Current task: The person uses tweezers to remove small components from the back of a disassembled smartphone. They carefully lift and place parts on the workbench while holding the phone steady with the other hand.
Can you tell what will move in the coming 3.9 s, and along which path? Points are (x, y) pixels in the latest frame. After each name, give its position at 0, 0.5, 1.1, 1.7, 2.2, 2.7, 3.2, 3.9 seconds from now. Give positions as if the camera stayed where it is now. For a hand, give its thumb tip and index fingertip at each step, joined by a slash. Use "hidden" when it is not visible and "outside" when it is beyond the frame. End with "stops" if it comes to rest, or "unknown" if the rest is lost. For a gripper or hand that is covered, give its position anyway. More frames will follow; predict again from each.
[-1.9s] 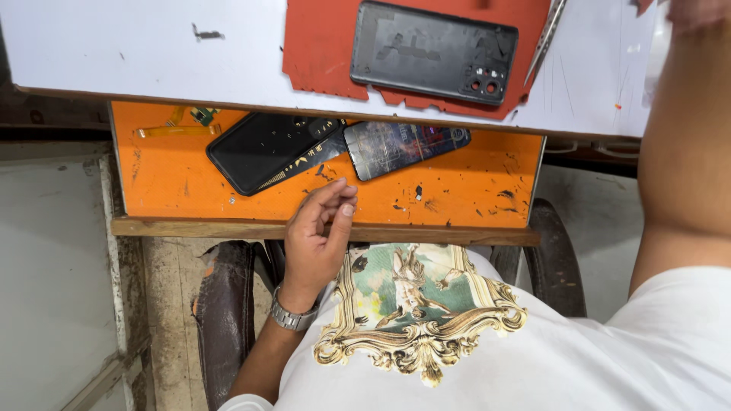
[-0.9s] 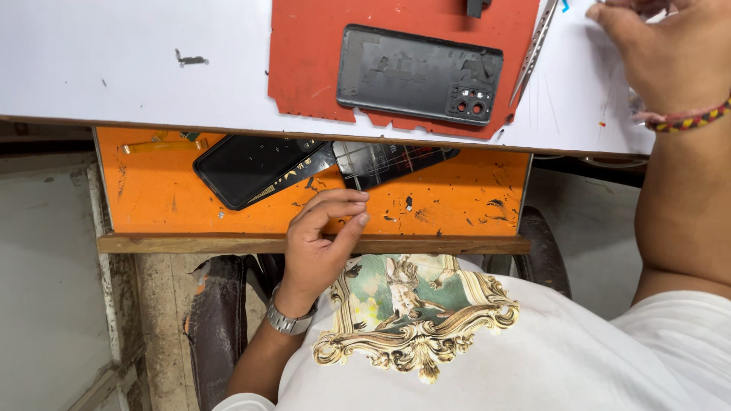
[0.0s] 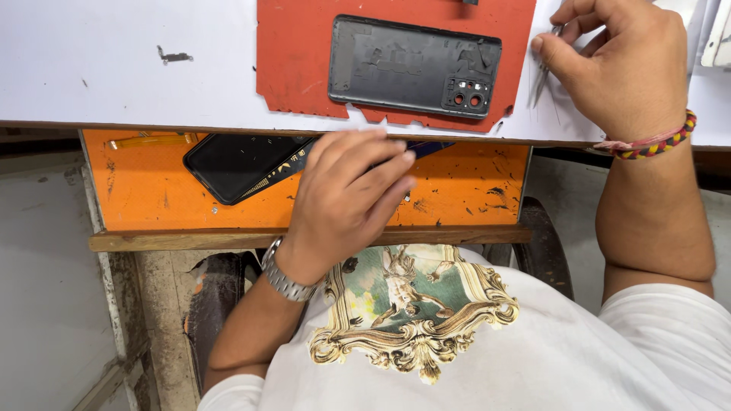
black phone back cover: (415, 66) (415, 66) (413, 69) (413, 69) (370, 79) (369, 80) (371, 81) hidden
metal tweezers: (546, 59) (593, 96) (574, 130) (573, 129) (583, 129) (546, 137) (538, 132) (534, 130)
left hand: (409, 184)/(407, 158) (475, 143)/(483, 74) (469, 128)/(474, 83) (468, 131)/(474, 84) (437, 128)/(425, 84) (439, 137)/(447, 83) (437, 130)/(446, 85) unknown
right hand: (555, 41)/(563, 27) (547, 91)/(584, 86) (524, 121)/(553, 123) (525, 116)/(553, 121) (538, 109)/(561, 106) (493, 119)/(519, 123) (482, 115)/(512, 126) (477, 111)/(510, 122)

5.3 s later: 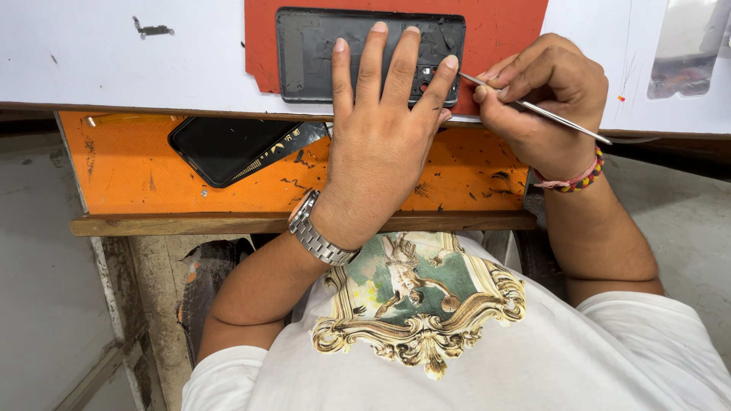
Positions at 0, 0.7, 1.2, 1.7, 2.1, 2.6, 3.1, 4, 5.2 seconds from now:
black phone back cover: (370, 57) (371, 56) (370, 54) (370, 53) (371, 52) (368, 82) (367, 66) (368, 72) (368, 79)
metal tweezers: (535, 108) (535, 108) (532, 88) (536, 80) (534, 74) (551, 72) (568, 69) (538, 83) (520, 93)
left hand: (442, 113)/(451, 62) (444, 112)/(453, 60) (445, 111)/(451, 58) (445, 110)/(451, 57) (446, 110)/(454, 56) (446, 99)/(445, 61) (436, 109)/(441, 58) (453, 124)/(447, 47) (455, 126)/(449, 47)
right hand: (480, 84)/(510, 97) (482, 83)/(513, 97) (485, 63)/(512, 75) (489, 55)/(515, 63) (487, 48)/(515, 55) unknown

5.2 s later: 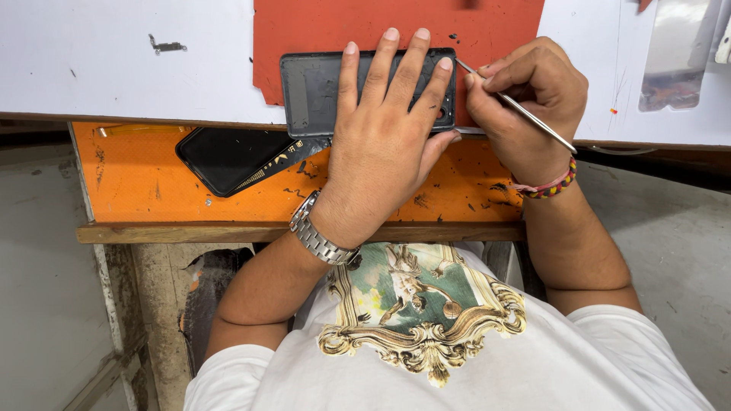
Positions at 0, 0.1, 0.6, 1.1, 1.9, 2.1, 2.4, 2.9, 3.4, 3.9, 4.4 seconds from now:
metal tweezers: (516, 106) (515, 104) (516, 97) (513, 96) (548, 98) (546, 114) (538, 141) (533, 79) (524, 96) (520, 96) (528, 99)
right hand: (475, 75)/(498, 94) (474, 72)/(497, 91) (475, 70)/(497, 76) (474, 60)/(497, 76) (507, 95)/(516, 95) (512, 121)/(518, 115) (503, 147)/(519, 135) (491, 59)/(514, 64) (488, 67)/(511, 79) stops

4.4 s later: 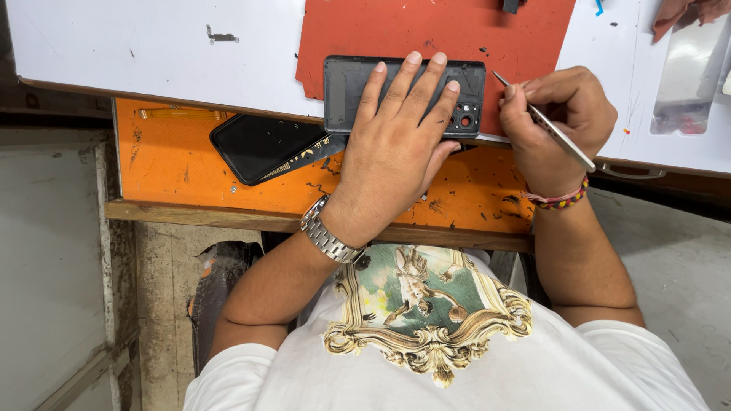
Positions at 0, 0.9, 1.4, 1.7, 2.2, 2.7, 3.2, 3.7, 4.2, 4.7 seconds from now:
black phone back cover: (404, 97) (404, 96) (401, 101) (401, 101) (404, 102) (406, 101) (384, 100) (383, 100) stops
metal tweezers: (544, 121) (540, 120) (497, 117) (461, 86) (545, 70) (594, 117) (436, 98) (427, 89) (426, 88) (426, 80)
left hand: (458, 149)/(454, 87) (456, 148)/(452, 87) (449, 143)/(450, 86) (446, 136)/(450, 88) (451, 139)/(454, 87) (445, 165)/(445, 123) (392, 148)/(353, 89) (392, 147)/(355, 90) (392, 144)/(356, 87) (397, 137)/(357, 83)
right hand: (510, 86)/(529, 104) (512, 79)/(530, 98) (494, 78)/(497, 78) (484, 77)/(500, 79) (542, 68)/(543, 68) (556, 64)/(548, 77) (407, 91)/(419, 89) (395, 85)/(409, 87) (395, 84)/(405, 83) (396, 81)/(410, 76)

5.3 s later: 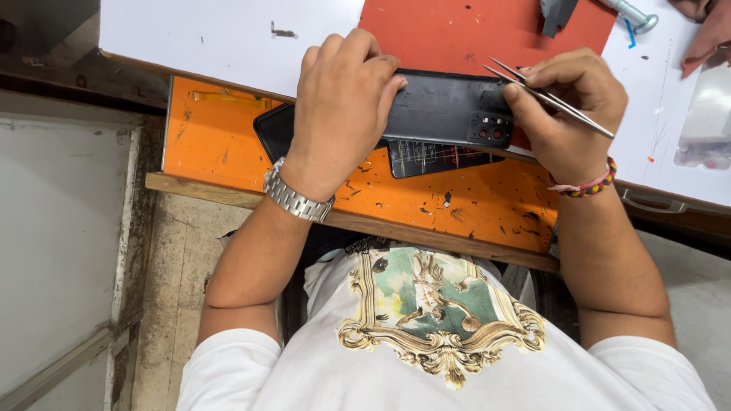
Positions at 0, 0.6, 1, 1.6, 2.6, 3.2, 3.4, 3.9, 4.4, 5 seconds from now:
metal tweezers: (549, 98) (533, 107) (528, 103) (527, 104) stops
left hand: (402, 81)/(395, 64) (384, 61)/(380, 73) (381, 50)/(371, 38) (376, 57)/(378, 58) (384, 64)/(379, 51) (381, 58)/(374, 55) (371, 54)/(373, 51) (365, 55)/(372, 47) (368, 56)/(369, 50) (342, 40)/(343, 41)
right hand: (512, 85)/(537, 84) (500, 90)/(523, 93) (498, 89)/(519, 94) stops

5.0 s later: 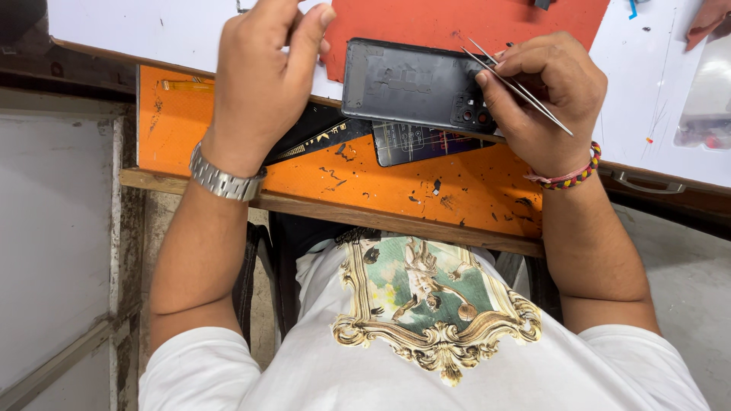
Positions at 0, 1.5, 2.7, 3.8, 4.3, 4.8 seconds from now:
metal tweezers: (519, 88) (525, 86) (528, 85) (529, 87) (532, 86) (545, 82)
left hand: (321, 18)/(322, 19) (361, 118)/(345, 100) (348, 116)/(339, 98) (343, 99)/(339, 91) (345, 108)/(344, 103) (344, 113)/(332, 109)
right hand: (487, 72)/(508, 77) (494, 73)/(515, 76) (497, 72)/(518, 74) (497, 72)/(517, 75) (498, 72)/(521, 75) (510, 72)/(533, 68)

